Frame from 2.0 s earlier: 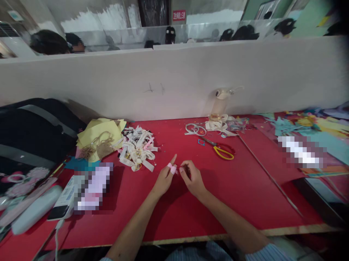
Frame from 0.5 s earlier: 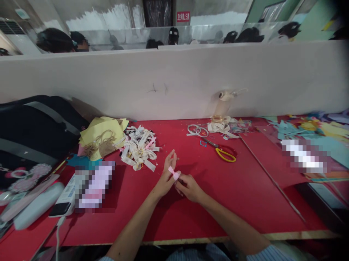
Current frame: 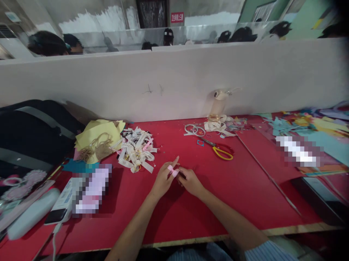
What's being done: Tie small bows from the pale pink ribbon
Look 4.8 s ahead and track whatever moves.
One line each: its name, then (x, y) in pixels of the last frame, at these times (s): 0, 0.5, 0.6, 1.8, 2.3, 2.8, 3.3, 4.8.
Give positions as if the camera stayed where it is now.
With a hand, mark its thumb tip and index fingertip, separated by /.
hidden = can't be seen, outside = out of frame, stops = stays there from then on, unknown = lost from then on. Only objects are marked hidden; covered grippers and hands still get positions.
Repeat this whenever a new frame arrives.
left hand: (178, 170)/(178, 157) (175, 169)/(174, 155) (176, 170)/(174, 155) (177, 175)/(177, 157) (178, 174)/(182, 161) (179, 176)/(179, 174) (178, 177)/(180, 174) (174, 167)/(178, 161)
right hand: (180, 176)/(178, 179) (177, 177)/(173, 179) (176, 181)/(175, 185) (177, 173)/(177, 172) (178, 171)/(179, 174) (177, 171)/(177, 172) (177, 171)/(177, 173) (178, 174)/(174, 171)

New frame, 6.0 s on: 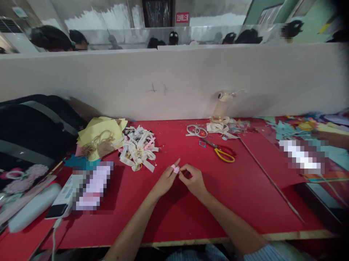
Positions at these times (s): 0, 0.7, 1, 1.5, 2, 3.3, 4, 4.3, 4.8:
left hand: (178, 168)/(180, 160) (181, 172)/(180, 158) (179, 174)/(179, 158) (180, 173)/(181, 158) (178, 173)/(181, 165) (179, 176)/(182, 168) (177, 175)/(180, 170) (179, 175)/(181, 173) (180, 176)/(183, 173)

